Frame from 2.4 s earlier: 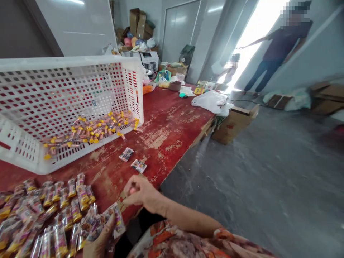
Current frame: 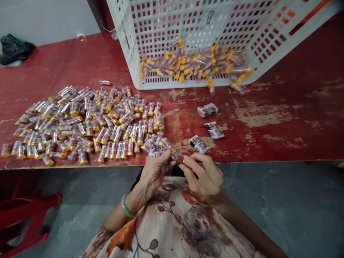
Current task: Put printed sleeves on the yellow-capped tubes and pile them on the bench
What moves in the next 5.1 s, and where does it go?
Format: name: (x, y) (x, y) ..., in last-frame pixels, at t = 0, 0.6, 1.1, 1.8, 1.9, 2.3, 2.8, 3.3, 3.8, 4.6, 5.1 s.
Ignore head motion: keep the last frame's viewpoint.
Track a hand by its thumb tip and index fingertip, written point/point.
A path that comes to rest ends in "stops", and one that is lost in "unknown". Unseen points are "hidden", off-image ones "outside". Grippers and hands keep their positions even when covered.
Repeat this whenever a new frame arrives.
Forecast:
bunch of printed sleeves: (156, 148) (156, 147) (157, 152) (147, 154) (142, 153) (128, 148) (133, 152) (136, 162) (134, 166) (138, 156) (145, 155)
yellow-capped tube: (179, 157) (175, 158) (174, 155) (165, 154) (160, 153) (152, 134) (159, 140) stops
yellow-capped tube: (211, 86) (211, 86) (211, 86) (211, 86) (211, 86) (211, 86) (204, 86) (214, 103) (170, 154) (185, 164) (182, 163)
left hand: (173, 150)/(169, 149) (169, 149)/(168, 152) (173, 155)/(169, 158) (162, 157)/(159, 160) (158, 156)/(156, 158) (137, 146)/(139, 147) (143, 151)/(143, 151) (147, 159)/(146, 157) (148, 163)/(146, 163) (150, 151)/(150, 151) (158, 149)/(156, 153)
right hand: (184, 166)/(184, 158) (182, 165)/(176, 158) (182, 163)/(177, 158) (169, 163)/(164, 158) (164, 162)/(158, 150) (148, 141)/(142, 125) (180, 91)/(181, 95) (202, 102)/(198, 102) (154, 165)/(157, 156) (179, 160)/(175, 152) (180, 171)/(186, 163)

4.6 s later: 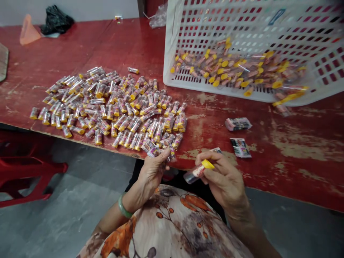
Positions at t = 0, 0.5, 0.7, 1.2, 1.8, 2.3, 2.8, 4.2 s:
bunch of printed sleeves: (156, 150) (164, 152) (163, 152) (161, 152) (164, 152) (163, 152) (162, 153) (166, 153)
yellow-capped tube: (198, 172) (196, 171) (193, 172) (188, 172) (190, 171) (192, 172) (197, 171) (192, 174)
left hand: (171, 149)/(168, 149) (180, 150)/(175, 153) (180, 151)/(175, 153) (177, 150)/(173, 152) (179, 150)/(176, 154) (178, 150)/(175, 154) (178, 152)/(177, 159) (182, 154)/(179, 159)
right hand: (204, 168)/(201, 159) (200, 180)/(212, 174) (195, 180)/(208, 177) (192, 180)/(197, 179) (197, 182)/(199, 181) (197, 183)/(202, 181) (199, 180)/(209, 175) (203, 190)/(202, 189)

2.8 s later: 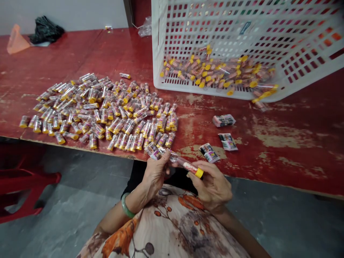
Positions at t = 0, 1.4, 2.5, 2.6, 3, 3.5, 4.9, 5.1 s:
bunch of printed sleeves: (156, 152) (159, 151) (164, 155) (163, 155) (161, 154) (148, 155) (142, 145) (142, 146)
yellow-capped tube: (190, 167) (186, 170) (179, 159) (178, 158) (176, 157) (160, 158) (156, 143) (156, 145)
left hand: (170, 149)/(170, 157) (173, 151)/(172, 156) (182, 163)/(178, 166) (182, 163)/(177, 166) (180, 163)/(175, 165) (160, 163)/(159, 167) (154, 146)/(157, 149) (156, 148)/(157, 149)
right hand: (191, 174)/(199, 168) (194, 182)/(192, 180) (189, 169)/(186, 166) (188, 168)/(185, 166) (185, 167)/(182, 166) (165, 166)/(160, 149) (160, 151)/(156, 135) (161, 152)/(155, 138)

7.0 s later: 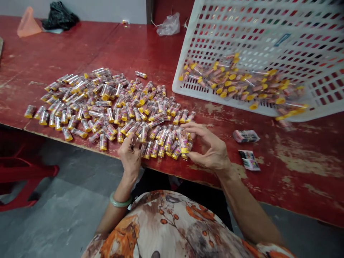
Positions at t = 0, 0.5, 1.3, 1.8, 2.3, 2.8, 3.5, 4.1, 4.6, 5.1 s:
bunch of printed sleeves: (134, 143) (158, 150) (160, 153) (159, 150) (161, 150) (185, 155) (208, 157) (203, 147) (219, 157) (206, 152)
yellow-capped tube: (184, 143) (175, 152) (175, 154) (179, 150) (191, 132) hidden hidden hidden hidden hidden
yellow-capped tube: (255, 105) (255, 105) (255, 105) (255, 105) (255, 105) (255, 105) (255, 105) (282, 126) (232, 176) (249, 179)
small stack of printed sleeves: (229, 171) (229, 171) (229, 171) (229, 171) (213, 169) (196, 167) (237, 167) stops
left hand: (138, 138)/(141, 140) (176, 151)/(172, 150) (177, 155)/(173, 153) (168, 148)/(166, 154) (170, 149)/(166, 153) (196, 153)/(194, 160) (221, 162)/(211, 161) (220, 149)/(208, 144) (239, 162)/(226, 155) (220, 156)/(207, 155)
right hand: (187, 151)/(185, 131) (181, 160)/(178, 142) (182, 163)/(179, 146) (186, 157)/(184, 139) (184, 137)/(183, 125) (218, 160)/(215, 162) (273, 119)/(265, 119) (287, 118)/(276, 120) (232, 160)/(226, 160) (252, 178)/(244, 174)

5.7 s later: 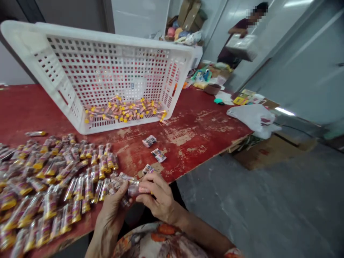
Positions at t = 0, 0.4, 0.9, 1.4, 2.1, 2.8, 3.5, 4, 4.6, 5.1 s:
bunch of printed sleeves: (121, 186) (115, 189) (114, 186) (113, 187) (113, 188) (112, 188) (113, 196) (111, 197) (69, 230) outside
yellow-capped tube: (140, 190) (152, 189) (142, 189) (142, 189) (145, 190) (142, 192) (130, 187) (129, 189) (97, 217) (78, 206)
left hand: (133, 180)/(128, 180) (123, 183)/(125, 187) (122, 180)/(125, 185) (122, 181)/(124, 187) (122, 183)/(125, 190) (122, 185)/(125, 190) (128, 193)/(128, 196) (126, 196)/(125, 199) (80, 227)/(86, 226) outside/(39, 254)
right hand: (141, 195)/(139, 186) (150, 193)/(146, 184) (142, 196)/(140, 187) (141, 196)/(141, 187) (141, 195)/(139, 187) (137, 197)/(135, 191) (135, 195)/(130, 192) (134, 198)/(126, 197) (92, 223)/(72, 211) (70, 220)/(62, 201)

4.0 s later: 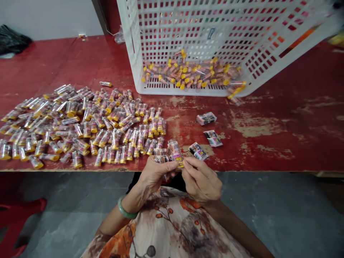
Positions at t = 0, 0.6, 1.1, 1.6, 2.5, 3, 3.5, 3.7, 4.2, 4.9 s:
bunch of printed sleeves: (161, 156) (126, 165) (92, 176) (104, 166) (127, 161) (136, 160) (146, 153) (148, 154) (149, 155) (146, 154)
yellow-capped tube: (177, 156) (138, 166) (123, 151) hidden hidden hidden hidden hidden hidden hidden
yellow-capped tube: hidden hidden hidden (172, 81) (177, 113) (155, 165) (172, 164) (174, 162) (175, 164) (160, 158)
left hand: (179, 161)/(173, 163) (136, 167)/(138, 168) (101, 168)/(107, 168) (111, 159)/(116, 161) (131, 155)/(131, 151) (145, 157)/(144, 153) (154, 148)/(150, 148) (155, 148)/(152, 149) (156, 149)/(156, 149) (157, 153)/(156, 149)
right hand: (184, 166)/(180, 162) (142, 168)/(130, 153) (123, 157)/(118, 142) (167, 95)/(168, 93) (178, 104)/(175, 104) (147, 154)/(152, 159) (176, 167)/(174, 160) (178, 167)/(178, 159) (178, 171)/(179, 163) (166, 170)/(162, 158)

